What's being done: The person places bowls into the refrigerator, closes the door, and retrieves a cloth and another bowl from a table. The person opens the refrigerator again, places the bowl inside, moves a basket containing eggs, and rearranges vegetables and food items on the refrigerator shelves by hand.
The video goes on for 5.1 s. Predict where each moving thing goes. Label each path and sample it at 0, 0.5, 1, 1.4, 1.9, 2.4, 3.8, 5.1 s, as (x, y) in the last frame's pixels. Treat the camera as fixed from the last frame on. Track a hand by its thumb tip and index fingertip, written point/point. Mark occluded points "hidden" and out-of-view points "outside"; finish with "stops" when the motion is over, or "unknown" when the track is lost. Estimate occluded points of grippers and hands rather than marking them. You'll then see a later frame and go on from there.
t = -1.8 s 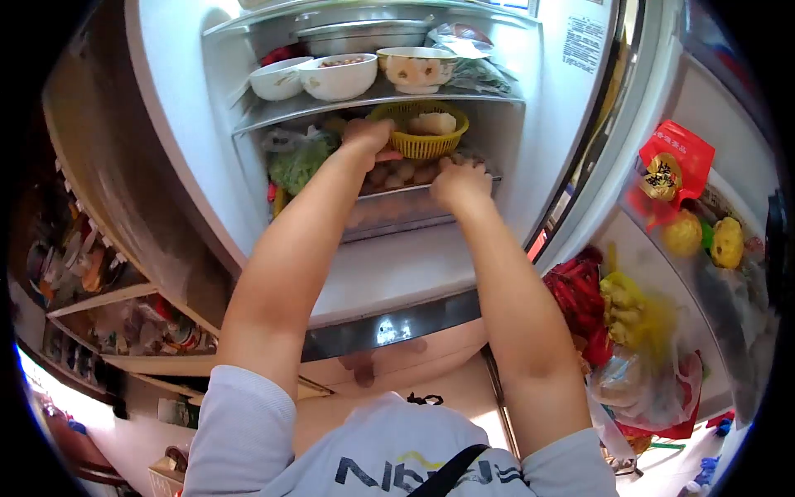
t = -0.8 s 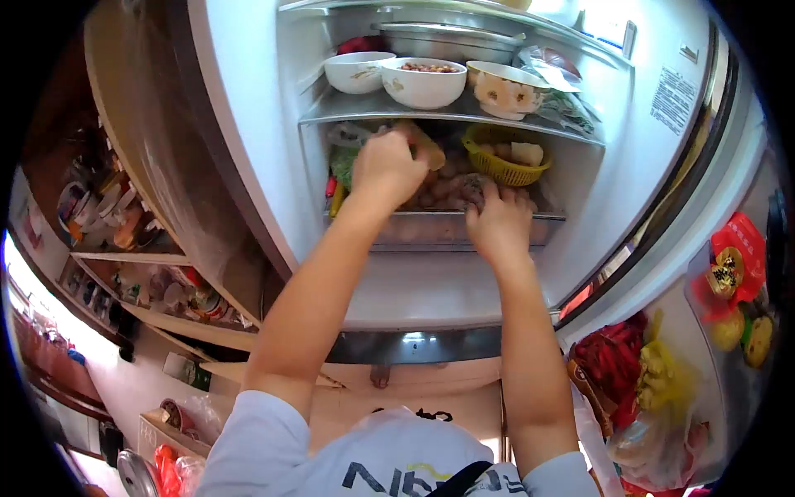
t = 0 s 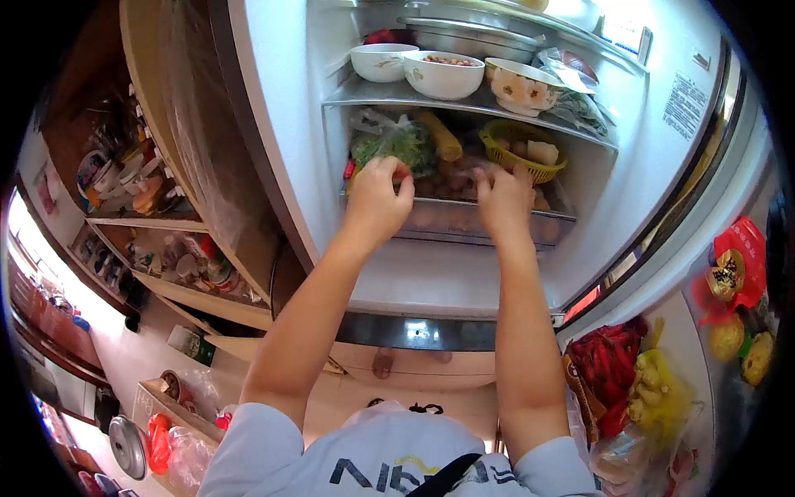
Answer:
brownish-gray cleaning cloth: (478, 178) (487, 175) (470, 184) (476, 179) (493, 208) (470, 205) (451, 198) (452, 183)
yellow corn cob: (439, 134) (439, 134) (439, 134) (439, 134) (439, 134) (439, 134) (469, 124) hidden
left hand: (408, 179)/(401, 173) (468, 173)/(465, 159) (455, 156)/(455, 151) (439, 134)/(434, 127) (460, 179)/(461, 169) (446, 204)/(446, 194) (453, 145)/(465, 138) (435, 108)/(439, 98)
right hand: (478, 175)/(487, 168) (521, 154)/(504, 146) (502, 176)/(509, 172) (545, 162)/(545, 164) (542, 178)/(547, 178) (478, 199)/(481, 189) (468, 190)/(469, 180) (443, 159)/(433, 149)

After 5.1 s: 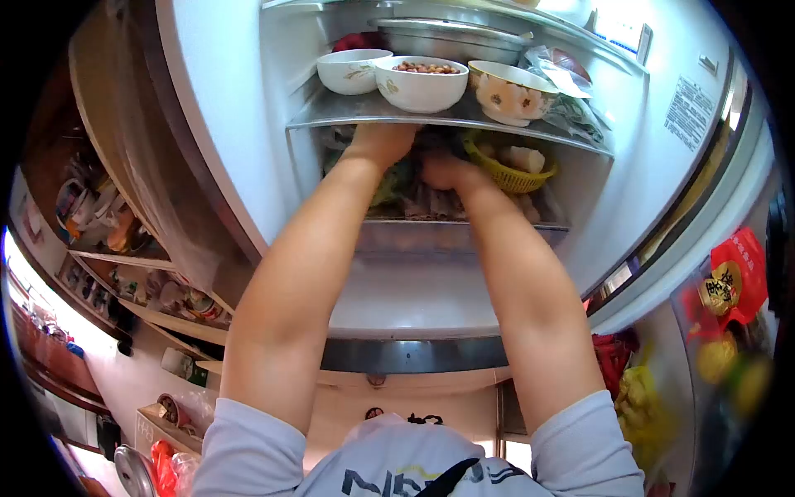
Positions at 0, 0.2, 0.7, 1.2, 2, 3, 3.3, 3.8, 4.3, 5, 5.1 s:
brownish-gray cleaning cloth: (435, 196) (431, 205) (438, 219) (436, 227) (453, 218) (453, 224) (436, 215) (390, 236) (387, 227) (367, 202) (366, 194)
clear bag of green vegetables: (388, 184) (388, 184) (388, 184) (388, 184) (379, 175) (415, 164) (426, 159) (433, 154) (416, 165) (406, 164) (416, 167)
left hand: (413, 118)/(417, 106) (426, 124)/(428, 112) (445, 150)/(447, 140) (465, 157)/(458, 144) (371, 149)/(366, 133) (407, 105)/(397, 94) (414, 98)/(405, 88) (420, 100)/(403, 91) (420, 114)/(411, 101) (404, 225)/(381, 203) (413, 223)/(384, 201)
right hand: (424, 172)/(413, 160) (431, 185)/(416, 176) (448, 203)/(423, 186) (447, 207)/(429, 190) (460, 211)/(459, 201) (456, 217)/(453, 201) (413, 228)/(420, 209) (345, 207)/(355, 192) (431, 161)/(444, 130) (431, 142)/(438, 132) (443, 141)/(451, 134)

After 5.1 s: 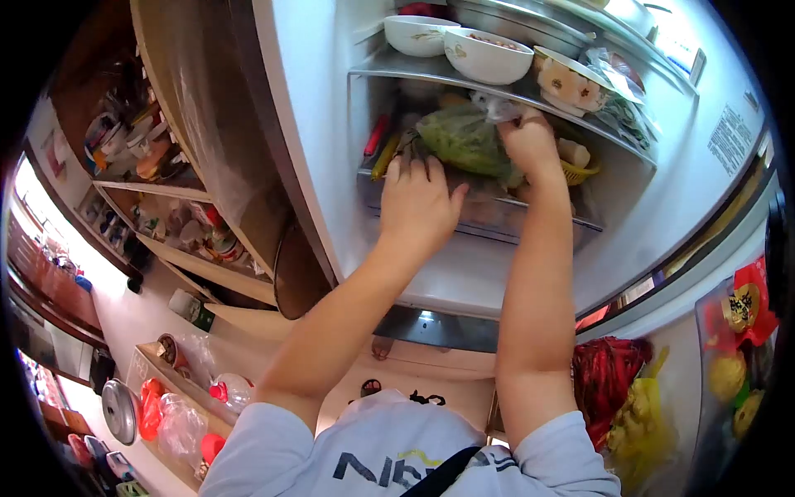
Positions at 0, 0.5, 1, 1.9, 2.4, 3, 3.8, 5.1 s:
brownish-gray cleaning cloth: (415, 154) (418, 129) (424, 110) (446, 145) (441, 150) (435, 183) (410, 183) (581, 211)
clear bag of green vegetables: (466, 139) (498, 147) (513, 162) (534, 170) (530, 167) (486, 141) (449, 127) (418, 139)
left hand: (458, 189)/(432, 163) (464, 159)/(425, 122) (465, 129)/(436, 102) (478, 171)/(485, 144) (452, 171)/(468, 149) (477, 213)/(487, 188) (429, 208)/(441, 179) (586, 244)/(596, 234)
right hand: (498, 116)/(506, 112) (529, 124)/(537, 112) (545, 139)/(545, 130) (557, 142)/(562, 141) (560, 140)/(564, 134) (507, 110)/(520, 106) (470, 89)/(485, 89) (430, 140)/(450, 124)

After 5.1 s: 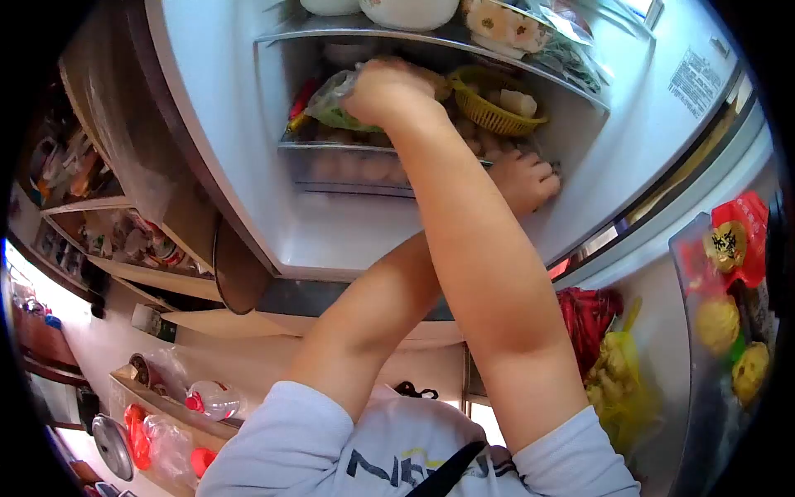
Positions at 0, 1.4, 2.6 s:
brownish-gray cleaning cloth: (528, 162) (419, 216) (504, 244)
clear bag of green vegetables: (342, 103) (373, 103) (373, 103)
left hand: (538, 195)/(548, 184) (442, 247)/(443, 222) (512, 224)/(518, 218)
right hand: (351, 101)/(374, 82) (414, 364)/(417, 355) (398, 397)/(403, 392)

